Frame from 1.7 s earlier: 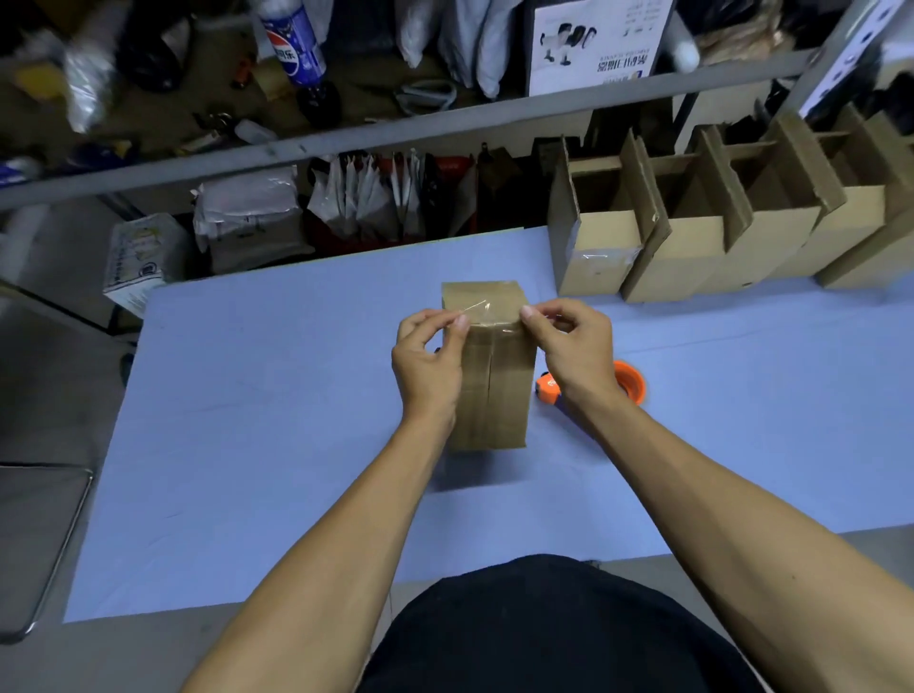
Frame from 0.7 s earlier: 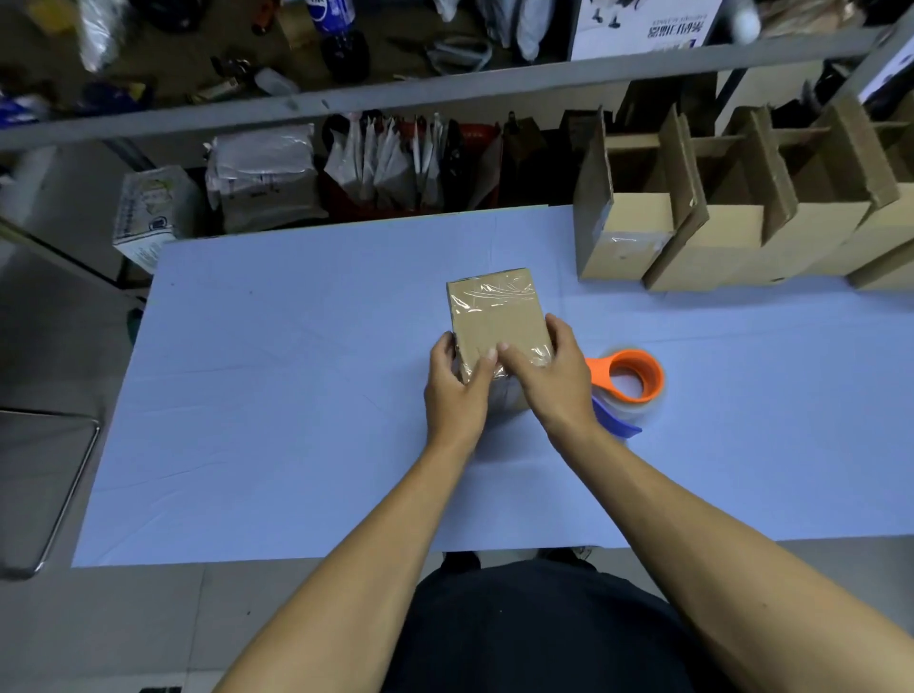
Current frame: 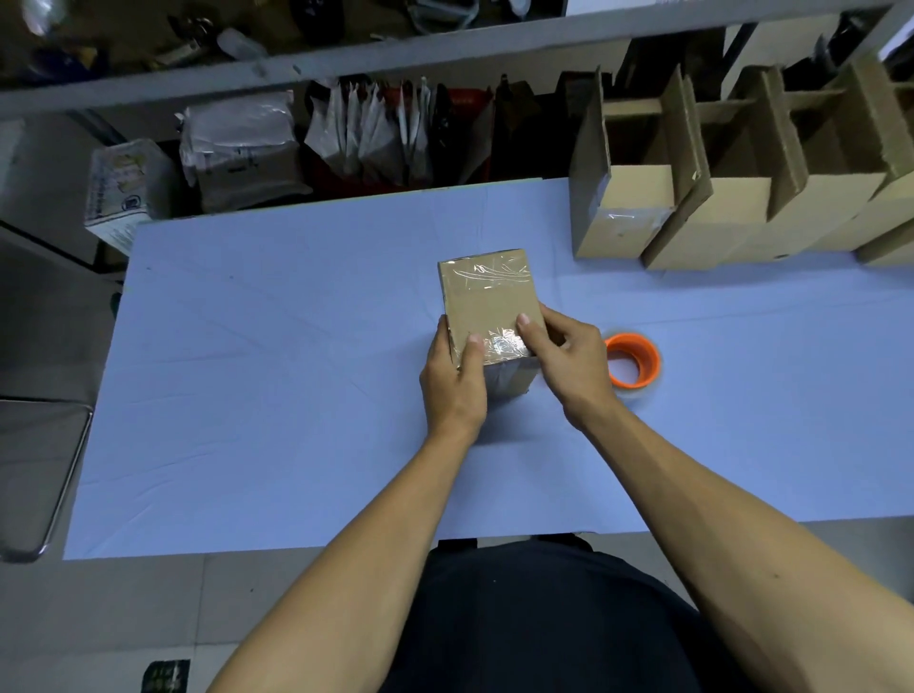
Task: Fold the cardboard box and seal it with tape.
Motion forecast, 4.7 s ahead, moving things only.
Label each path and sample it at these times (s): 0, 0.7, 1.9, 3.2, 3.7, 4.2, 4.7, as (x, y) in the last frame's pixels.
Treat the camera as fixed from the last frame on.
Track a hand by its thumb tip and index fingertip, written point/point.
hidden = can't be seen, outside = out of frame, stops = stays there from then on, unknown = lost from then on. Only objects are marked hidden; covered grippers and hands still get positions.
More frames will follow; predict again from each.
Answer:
small brown cardboard box: (493, 320) (507, 319) (488, 391) (468, 393) (483, 417) (491, 414) (495, 420)
orange and blue tape dispenser: (626, 364) (626, 364) (626, 364) (626, 364) (626, 364) (608, 359) (575, 290)
left hand: (474, 335)/(463, 312) (475, 335)/(474, 314) (458, 341)/(461, 333) (455, 414)/(430, 350) (483, 369)/(436, 328) (480, 364)/(451, 340) (483, 347)/(438, 323)
right hand: (519, 315)/(509, 307) (499, 332)/(533, 340) (503, 336)/(505, 313) (502, 342)/(502, 324) (491, 346)/(513, 309) (577, 367)/(594, 352) (593, 291)/(586, 299)

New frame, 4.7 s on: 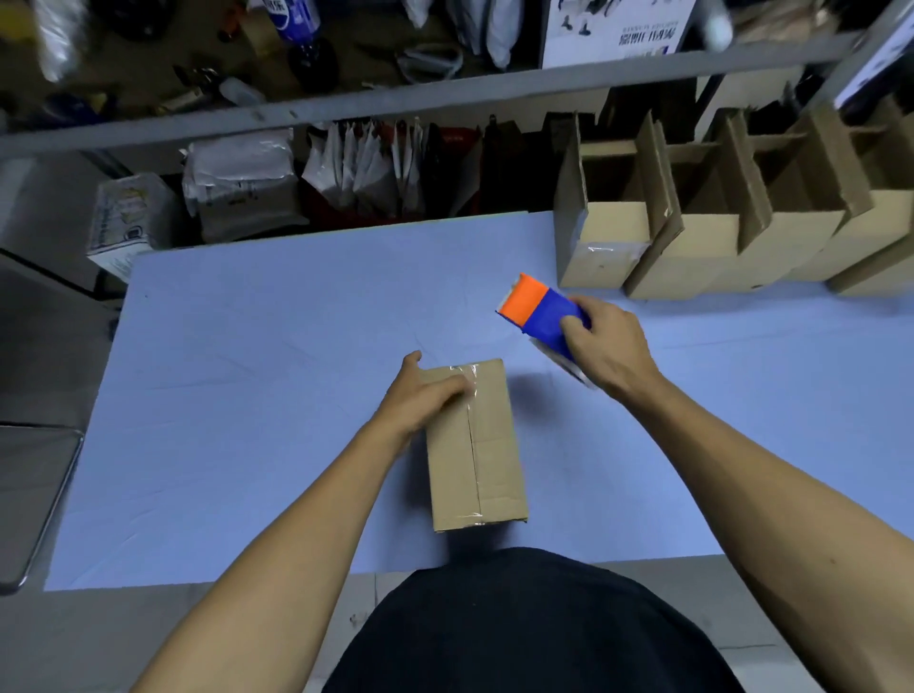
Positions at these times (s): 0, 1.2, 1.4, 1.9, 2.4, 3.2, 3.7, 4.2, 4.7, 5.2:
orange and blue tape dispenser: (550, 321) (477, 333) (479, 335) (514, 349) (518, 364) (528, 360) (538, 368) (603, 375) (630, 378) (620, 376)
left hand: (468, 375)/(425, 351) (443, 311)/(447, 319) (444, 303)/(448, 313) (391, 340)/(399, 341) (394, 370)/(405, 368) (421, 365)/(419, 367) (439, 358)/(435, 362) (435, 364)/(434, 373) (439, 363)/(442, 379) (442, 361)/(444, 382)
right hand: (570, 321)/(565, 329) (485, 345)/(483, 286) (484, 355)/(482, 288) (523, 359)/(514, 309) (529, 378)/(526, 331) (531, 379)/(530, 333) (535, 383)/(537, 331) (573, 391)/(571, 344) (579, 392)/(570, 337) (551, 384)/(560, 336)

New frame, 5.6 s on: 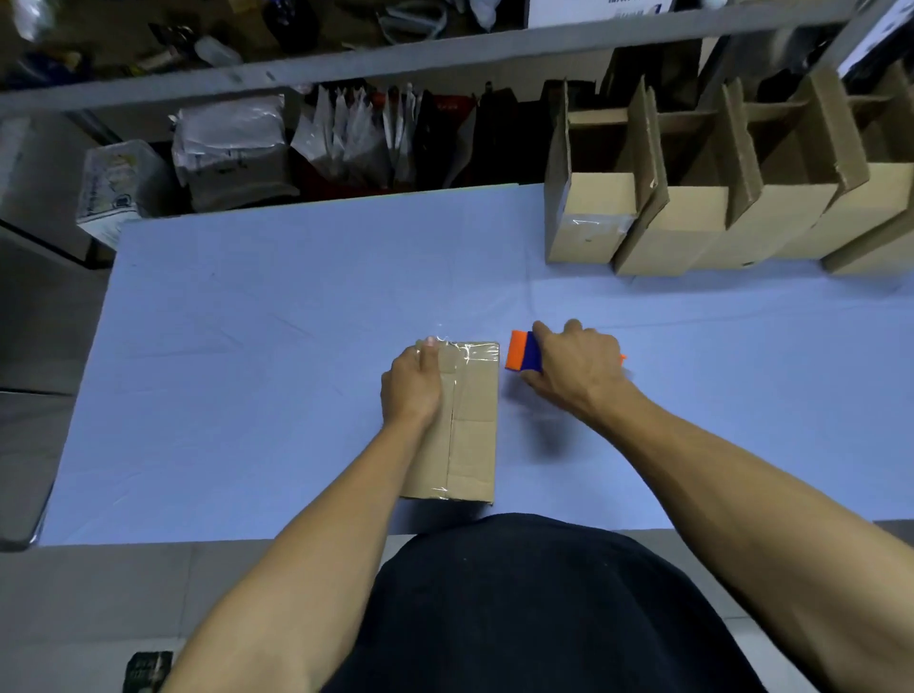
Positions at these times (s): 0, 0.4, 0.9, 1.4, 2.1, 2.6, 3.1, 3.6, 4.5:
small brown cardboard box: (456, 420) (460, 429) (460, 429) (430, 334) (414, 320) (414, 325) (416, 326) (415, 341) (435, 394)
orange and blue tape dispenser: (534, 350) (540, 351) (547, 366) stops
left hand: (425, 337)/(437, 364) (427, 350)/(419, 353) (428, 357)/(428, 354) (392, 290)/(390, 286) (378, 323)/(380, 328) (385, 350)/(373, 331) (393, 344)/(394, 323) (360, 309)/(394, 325) (419, 396)/(403, 366)
right hand: (530, 364)/(546, 338) (534, 381)/(523, 339) (506, 354)/(499, 364) (468, 279)/(469, 277) (455, 306)/(457, 315) (452, 338)/(451, 317) (449, 334)/(439, 308) (430, 345)/(441, 291) (447, 385)/(459, 350)

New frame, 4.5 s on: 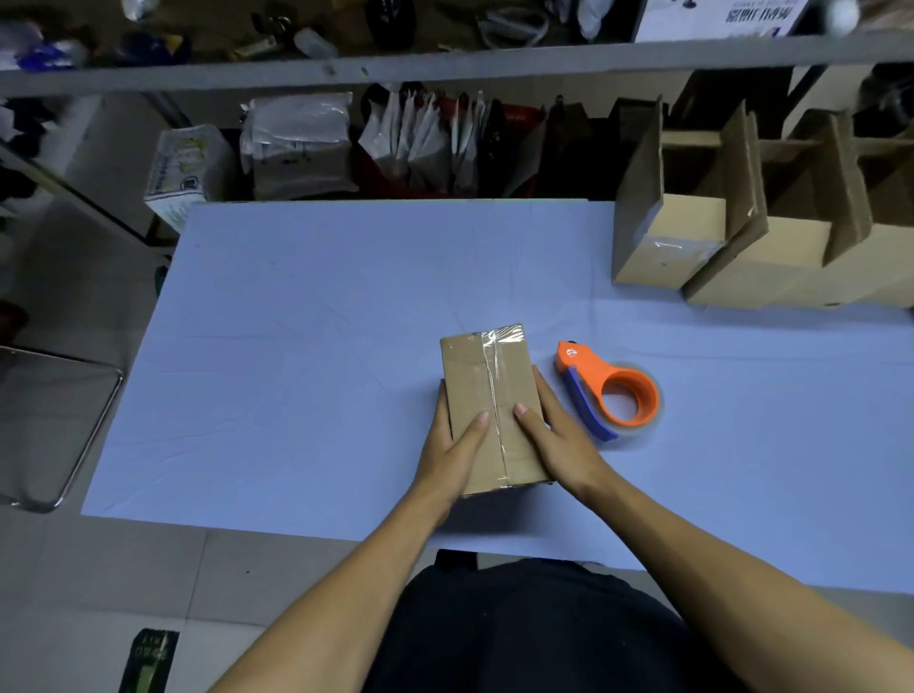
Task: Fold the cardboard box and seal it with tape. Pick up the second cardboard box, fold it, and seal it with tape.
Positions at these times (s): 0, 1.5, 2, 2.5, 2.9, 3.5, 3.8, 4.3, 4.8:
small brown cardboard box: (494, 409) (242, 228) (237, 222) stops
small brown cardboard box: (676, 203) (676, 203) (676, 203) (676, 203) (676, 203) (677, 200) (669, 199) (646, 265) (657, 282)
left hand: (485, 410)/(467, 377) (206, 204)/(215, 198) (213, 191)/(179, 160) (457, 228)/(454, 185) (620, 269)/(607, 224) (689, 244)/(668, 214) (679, 224)/(669, 198) (653, 291)/(656, 276) (655, 261)/(656, 274)
right hand: (514, 402)/(525, 366) (223, 202)/(260, 184) (265, 199)/(289, 170) (495, 235)/(514, 188) (677, 292)/(682, 249) (722, 295)/(716, 248) (751, 278)/(740, 251) (730, 295)/(738, 249) (764, 259)/(735, 270)

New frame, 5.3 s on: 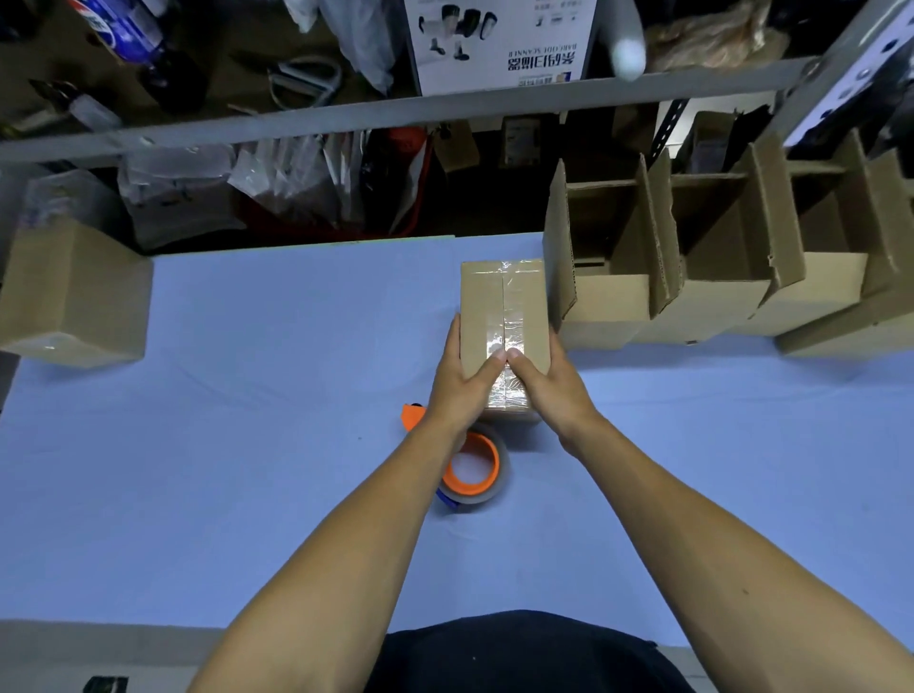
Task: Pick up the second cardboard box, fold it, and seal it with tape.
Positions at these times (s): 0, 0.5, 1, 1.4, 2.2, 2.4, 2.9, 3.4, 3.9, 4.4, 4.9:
orange and blue tape dispenser: (464, 460) (464, 460) (464, 460) (464, 460) (464, 460) (454, 436) (444, 413) (435, 419) (355, 402) (341, 429) (345, 425)
small brown cardboard box: (504, 334) (472, 306) (340, 385) (285, 468) (316, 489) (314, 490) (314, 490) (318, 503) (325, 514) (307, 536) (307, 536)
left hand: (504, 351)/(478, 315) (480, 333)/(451, 298) (341, 395)/(323, 359) (280, 479)/(281, 444) (326, 478)/(317, 453) (327, 475)/(279, 420) (330, 470)/(290, 411) (343, 476)/(326, 387) (348, 452)/(298, 424) (258, 405)/(273, 421) (253, 395)/(289, 421)
right hand: (509, 353)/(519, 325) (490, 338)/(487, 300) (339, 415)/(347, 376) (293, 490)/(306, 451) (379, 480)/(388, 472) (427, 469)/(440, 452) (431, 456)/(435, 403) (403, 454)/(416, 410) (299, 474)/(314, 403) (291, 494)/(296, 438) (288, 491)/(297, 427)

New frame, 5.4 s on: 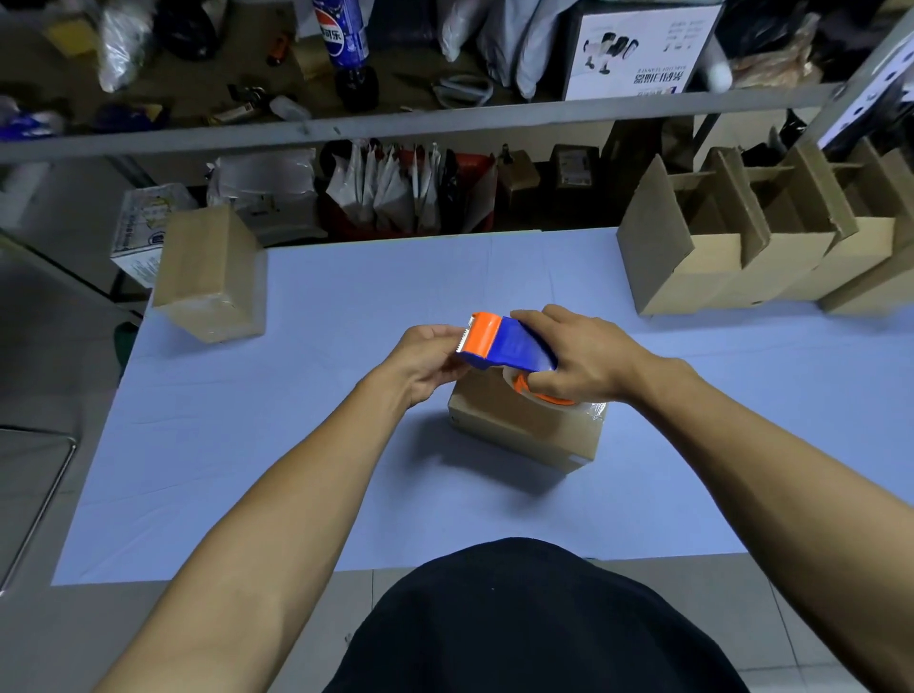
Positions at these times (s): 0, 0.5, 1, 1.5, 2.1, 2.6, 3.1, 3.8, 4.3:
orange and blue tape dispenser: (516, 350) (526, 371) (530, 371) (528, 369) (579, 387) (639, 421) (626, 412) (631, 412) (637, 422)
small brown cardboard box: (527, 414) (527, 414) (527, 414) (537, 416) (551, 414) (569, 415) (577, 412) (554, 390) (554, 389)
left hand: (474, 340)/(478, 339) (441, 364)/(445, 365) (458, 374)/(466, 375) (474, 367)/(490, 365) (466, 375)/(484, 375) (473, 375)/(499, 380) (521, 362)/(521, 341) (511, 364)/(507, 340) (566, 382)/(553, 352)
right hand: (515, 372)/(510, 320) (534, 391)/(520, 337) (535, 390)/(521, 336) (531, 383)/(518, 328) (584, 404)/(569, 345) (648, 443)/(628, 382) (638, 430)/(617, 368) (638, 434)/(630, 371) (644, 444)/(635, 384)

